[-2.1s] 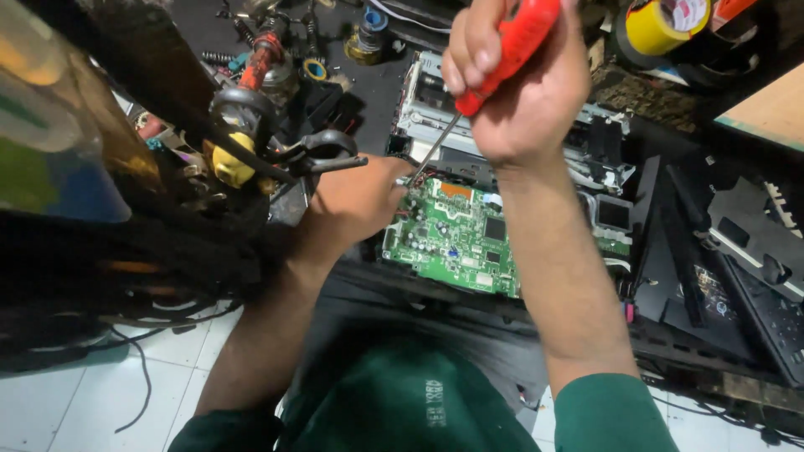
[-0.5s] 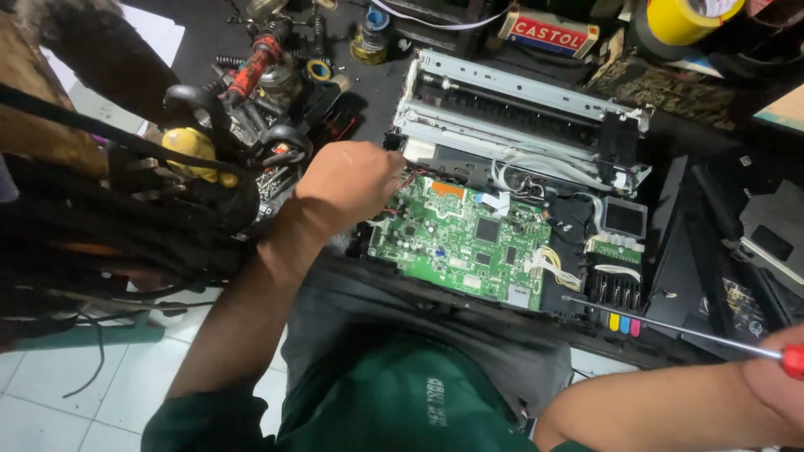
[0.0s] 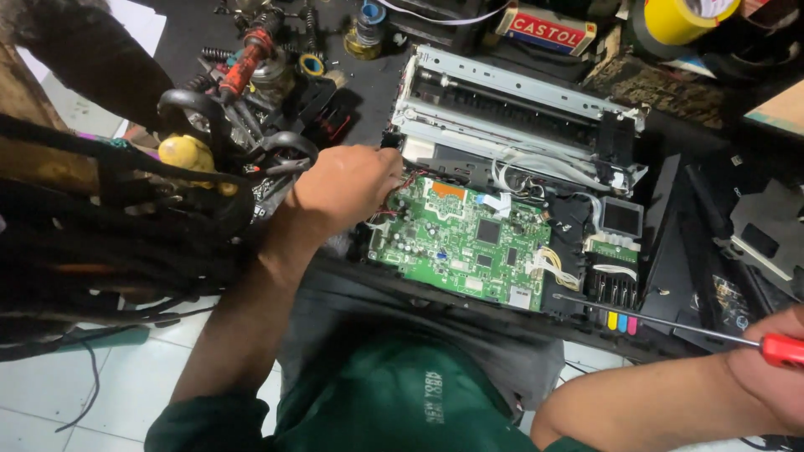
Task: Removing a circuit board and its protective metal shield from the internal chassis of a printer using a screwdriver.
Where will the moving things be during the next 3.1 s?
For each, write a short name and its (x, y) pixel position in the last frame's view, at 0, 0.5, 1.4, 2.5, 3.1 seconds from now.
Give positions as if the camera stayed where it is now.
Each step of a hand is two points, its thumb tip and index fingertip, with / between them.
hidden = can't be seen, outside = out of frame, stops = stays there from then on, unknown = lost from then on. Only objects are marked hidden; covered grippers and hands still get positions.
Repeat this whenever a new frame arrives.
red-handled screwdriver: hidden (779, 436) outside (693, 401) (689, 395)
left hand: (394, 173)/(384, 181) (556, 205)/(526, 205) (528, 166)/(522, 187) (389, 191)/(380, 201) (395, 190)/(391, 198)

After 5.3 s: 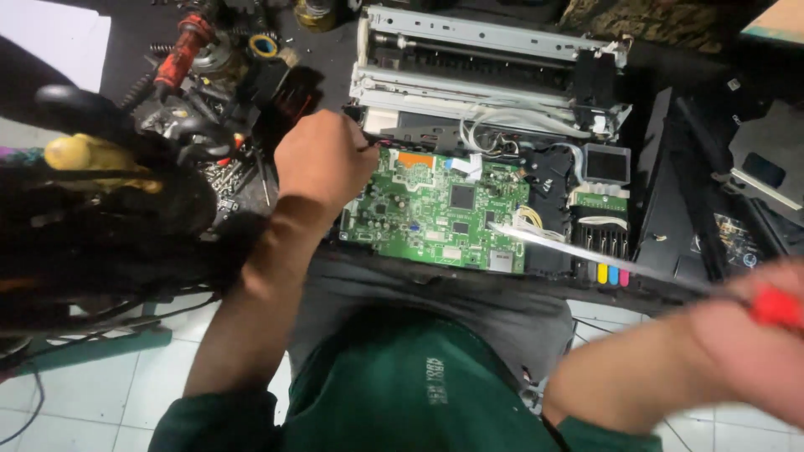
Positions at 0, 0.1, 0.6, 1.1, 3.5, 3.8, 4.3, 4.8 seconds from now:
red-handled screwdriver: hidden (673, 228) (431, 119) (394, 108) (782, 385) (631, 364) (616, 332) (621, 332)
open printer chassis with green circuit board: (484, 151) (484, 151) (484, 151) (484, 151) (484, 151) (484, 151) (478, 159) (464, 154)
left hand: (368, 157)/(358, 169) (374, 150)/(358, 174) (379, 151)/(355, 172) (382, 151)/(361, 171) (309, 229)/(294, 182) (372, 273)/(320, 208) (350, 243)/(323, 184) (328, 229)/(318, 190)

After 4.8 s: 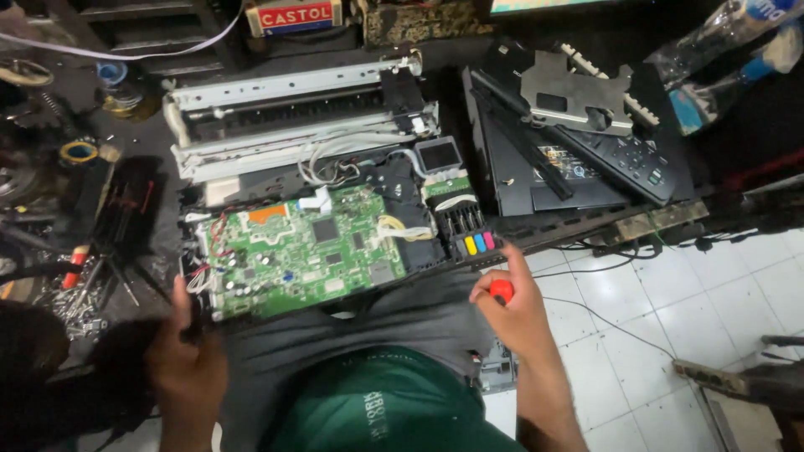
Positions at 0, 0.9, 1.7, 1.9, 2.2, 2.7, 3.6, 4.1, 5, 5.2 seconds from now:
red-handled screwdriver: (501, 290) (605, 169) (534, 161) (533, 163) (531, 166) (522, 172) (538, 180) stops
open printer chassis with green circuit board: (320, 191) (319, 190) (320, 191) (322, 194) (323, 185) (329, 199) (343, 201) (349, 201) (338, 217) (333, 213)
left hand: (207, 316)/(180, 282) (208, 329)/(178, 278) (216, 312)/(182, 279) (214, 325)/(194, 300) (205, 323)/(190, 290) (237, 352)/(215, 313) (301, 91)/(290, 68) (301, 91)/(302, 96) (231, 153)/(212, 169) (221, 162)/(214, 181)
right hand: (476, 293)/(494, 242) (664, 163)/(650, 173) (540, 168)/(549, 168) (537, 177)/(552, 174) (533, 183)/(552, 175) (519, 193)/(546, 179) (441, 319)/(425, 295) (440, 302)/(446, 303) (457, 182)/(444, 194) (462, 148)/(452, 164)

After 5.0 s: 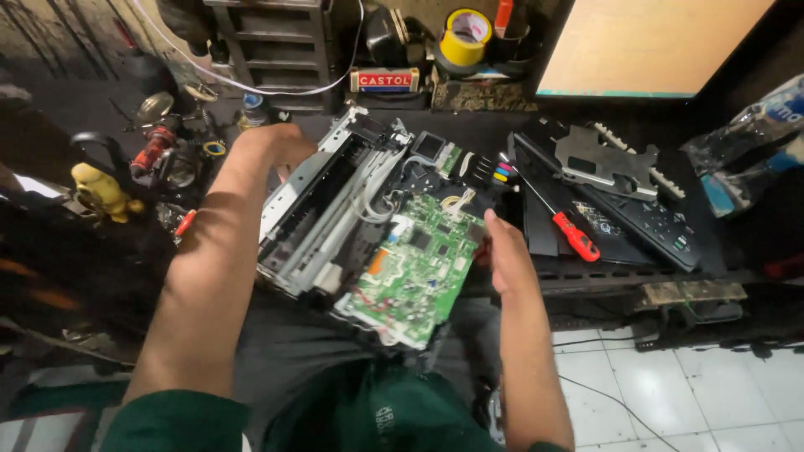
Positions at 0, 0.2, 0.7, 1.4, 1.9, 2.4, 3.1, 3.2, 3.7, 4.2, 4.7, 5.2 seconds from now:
open printer chassis with green circuit board: (387, 226) (384, 221) (384, 214) (368, 193) (369, 203) stops
left hand: (321, 162)/(303, 175) (313, 167)/(302, 183) (297, 169)/(287, 185) (280, 215)/(282, 189) (324, 129)/(328, 128) (314, 155)/(322, 159) (328, 263)/(297, 206) (343, 304)/(278, 229) (348, 310)/(317, 241) (317, 284)/(313, 227) (351, 304)/(316, 229) (334, 297)/(322, 230)
right hand: (489, 214)/(477, 225) (496, 185)/(487, 200) (477, 157)/(473, 164) (506, 223)/(511, 195) (469, 243)/(475, 197) (468, 240)/(477, 196) (462, 235)/(477, 192) (458, 236)/(474, 193) (465, 227)/(471, 176) (372, 100)/(359, 93) (363, 104)/(350, 103) (354, 106)/(352, 112)

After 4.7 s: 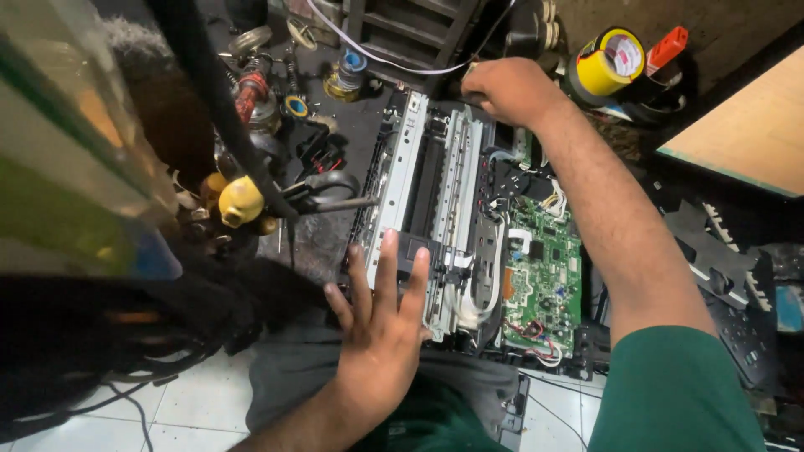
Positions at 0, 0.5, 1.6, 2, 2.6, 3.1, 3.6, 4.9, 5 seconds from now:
black multi-bit screwdriver: (322, 161) (322, 161) (322, 161) (322, 161) (322, 161) (322, 161) (322, 161) (326, 187) (326, 190)
left hand: (427, 339)/(425, 257) (412, 327)/(428, 257) (426, 347)/(413, 264) (403, 342)/(387, 277) (367, 367)/(371, 324) (432, 430)/(465, 403) (354, 238)/(344, 188) (315, 228)/(320, 241) (325, 226)/(333, 238)
right hand: (485, 104)/(469, 97) (475, 104)/(470, 110) (434, 109)/(432, 115) (427, 101)/(434, 113) (499, 191)/(478, 158) (613, 362)/(631, 334) (577, 349)/(578, 340) (570, 349)/(565, 329) (568, 348)/(565, 330)

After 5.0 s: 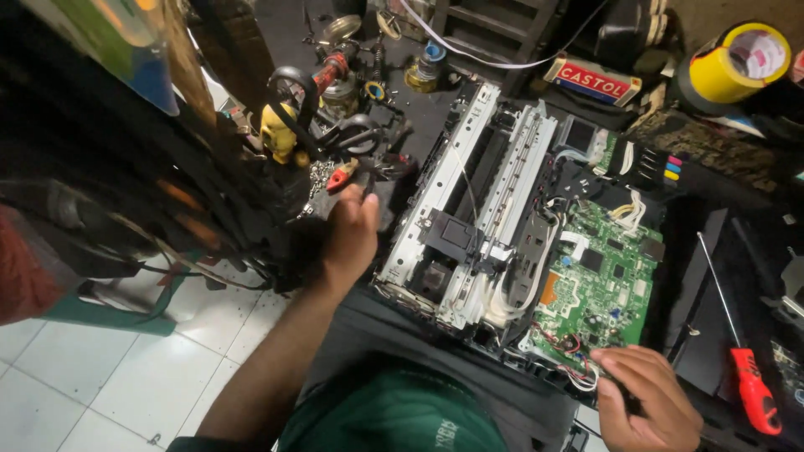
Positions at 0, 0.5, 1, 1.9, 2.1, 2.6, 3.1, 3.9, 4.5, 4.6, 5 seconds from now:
black multi-bit screwdriver: (383, 171) (418, 167) (554, 423) (511, 375) (577, 340) (625, 424) (563, 404) (495, 429) outside outside (570, 390)
left hand: (371, 199)/(376, 212) (416, 201)/(414, 202) (515, 412)/(505, 395) (471, 353)/(447, 357) (450, 283)/(435, 290) (457, 292)/(444, 288) (458, 324)/(464, 325) (436, 303)/(470, 286) (478, 332)/(501, 317) (485, 357)/(491, 333) (470, 449)/(484, 427)
right hand: (600, 375)/(600, 355) (607, 388)/(638, 346) (533, 429)/(527, 392) (541, 391)/(506, 358) (569, 360)/(557, 328) (597, 419)/(583, 399) (517, 383)/(492, 321) (455, 427)/(463, 350) outside/(460, 394) outside/(493, 390) (519, 376)/(498, 307)

